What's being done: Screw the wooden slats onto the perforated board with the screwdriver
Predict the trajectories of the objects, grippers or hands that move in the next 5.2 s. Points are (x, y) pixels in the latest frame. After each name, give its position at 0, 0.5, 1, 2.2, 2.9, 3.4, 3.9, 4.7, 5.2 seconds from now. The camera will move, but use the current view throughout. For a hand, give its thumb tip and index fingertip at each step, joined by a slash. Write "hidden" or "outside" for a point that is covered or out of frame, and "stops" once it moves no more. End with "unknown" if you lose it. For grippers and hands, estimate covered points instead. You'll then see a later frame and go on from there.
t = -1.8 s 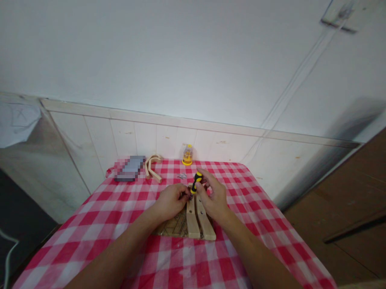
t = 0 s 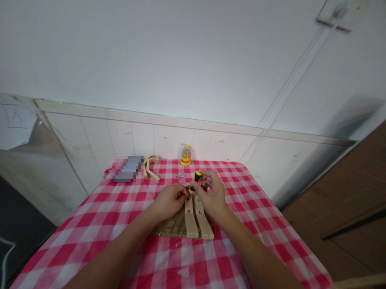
yellow and black screwdriver: (194, 184) (195, 184) (195, 184) (195, 184) (195, 194) stops
right hand: (194, 181)/(198, 173) (193, 181)/(199, 173) (196, 182)/(200, 174) (193, 181)/(200, 174) (194, 187)/(199, 179) (192, 189)/(195, 180) (198, 190)/(191, 176) (195, 188)/(195, 181) (194, 187)/(196, 183)

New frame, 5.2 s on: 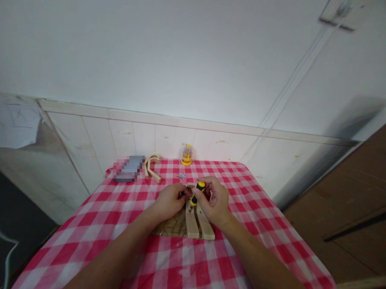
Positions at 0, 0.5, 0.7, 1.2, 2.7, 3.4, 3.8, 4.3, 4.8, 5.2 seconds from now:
yellow and black screwdriver: (197, 195) (197, 194) (197, 194) (199, 184) (195, 184) (196, 193) (201, 188) (204, 186) (198, 186) (194, 185)
left hand: (187, 195)/(191, 197) (186, 195)/(191, 197) (186, 195)/(191, 196) (186, 195)/(190, 198) (185, 195)/(190, 199) (186, 195)/(191, 196) (185, 192)/(187, 185) (187, 185)/(194, 182) (188, 192)/(194, 182) (188, 192)/(195, 181)
right hand: (195, 187)/(197, 183) (197, 187)/(197, 179) (195, 187)/(198, 181) (200, 179)/(203, 170) (194, 181)/(196, 172) (194, 188)/(196, 175) (200, 183)/(202, 172) (204, 181)/(206, 170) (197, 183)/(199, 172) (195, 181)/(195, 171)

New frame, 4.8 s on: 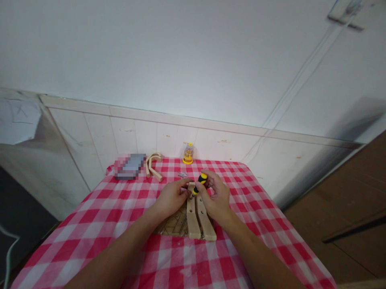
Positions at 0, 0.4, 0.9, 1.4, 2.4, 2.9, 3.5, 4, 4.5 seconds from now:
yellow and black screwdriver: (199, 185) (196, 184) (198, 184) (202, 188) (195, 195) (197, 195) (197, 196) (197, 196) (212, 179)
right hand: (198, 182)/(201, 171) (196, 181)/(196, 170) (195, 180)/(202, 172) (198, 181)/(207, 176) (198, 191)/(195, 180) (196, 191)/(199, 185) (193, 189)/(202, 187) (192, 188)/(204, 189) (216, 163)/(222, 167)

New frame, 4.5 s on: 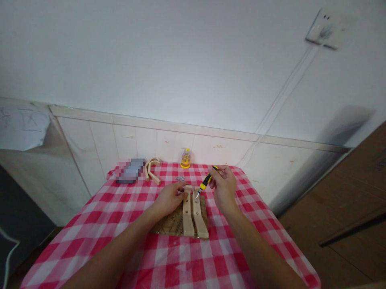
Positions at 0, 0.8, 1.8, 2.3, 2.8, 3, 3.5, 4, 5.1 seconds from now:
yellow and black screwdriver: (206, 181) (221, 209) (212, 192) (211, 193) (214, 196) (216, 193) (216, 189) stops
perforated board with two wooden slats attached: (182, 215) (179, 195) (190, 182) (189, 185) (182, 191) (183, 195) (185, 196) (185, 196) (187, 186)
left hand: (186, 192)/(193, 186) (171, 170)/(172, 172) (171, 177)/(169, 171) (172, 174)/(170, 171) unknown
right hand: (209, 167)/(216, 170) (212, 187)/(211, 189) (201, 186)/(199, 173) (199, 185)/(197, 182) (204, 175)/(203, 175) (205, 174)/(205, 175) (205, 175)/(204, 178) (206, 175)/(205, 179) (204, 180)/(204, 174)

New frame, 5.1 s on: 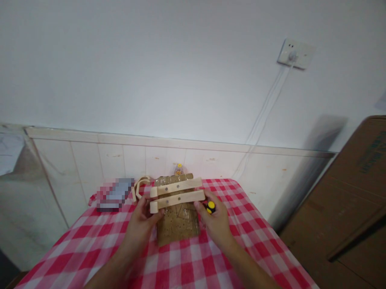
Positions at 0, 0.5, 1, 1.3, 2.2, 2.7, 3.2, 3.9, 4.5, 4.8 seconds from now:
yellow and black screwdriver: (209, 210) (208, 217) (212, 205) (212, 203) (222, 190) (191, 203) (187, 203) (188, 202) (199, 200) (201, 203)
perforated board with two wooden slats attached: (177, 209) (177, 234) (183, 231) (186, 233) stops
left hand: (167, 208)/(159, 197) (175, 217)/(180, 204) (180, 225)/(186, 214) (181, 227)/(186, 216) (177, 222)/(173, 213) stops
right hand: (196, 201)/(195, 193) (190, 208)/(194, 199) (200, 193)/(200, 200) (202, 191)/(201, 201) (221, 184)/(220, 177) (190, 201)/(190, 197) (189, 202)/(183, 189) (187, 203)/(184, 191) (200, 200)/(199, 190) (203, 201)/(202, 192)

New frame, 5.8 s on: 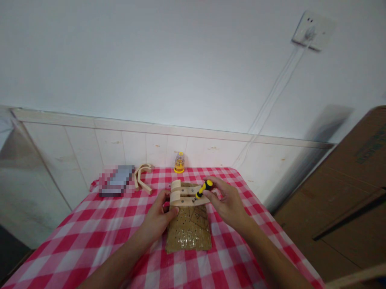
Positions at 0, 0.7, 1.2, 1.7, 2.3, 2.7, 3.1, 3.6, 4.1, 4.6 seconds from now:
yellow and black screwdriver: (203, 190) (202, 189) (205, 195) (203, 197) (204, 199) (203, 200) (205, 199) (206, 201) (205, 200) (203, 199)
perforated board with two wooden slats attached: (189, 218) (188, 215) (181, 203) (179, 204) (181, 205) (177, 206) (178, 206) (179, 206) (180, 204) (179, 197)
left hand: (182, 205)/(177, 196) (180, 205)/(174, 195) (172, 201)/(176, 191) (173, 203)/(180, 196) (174, 203)/(179, 190) (173, 201)/(179, 192) (175, 204)/(184, 196) (175, 203)/(183, 197) (173, 199)/(172, 186) (172, 197)/(158, 181)
right hand: (206, 190)/(204, 183) (206, 185)/(208, 179) (201, 182)/(199, 177) (198, 184)/(195, 180) (200, 188)/(197, 182) (198, 191)/(196, 185) (200, 188)/(196, 183) (201, 187)/(198, 182) (201, 189)/(198, 184) (195, 192)/(197, 183)

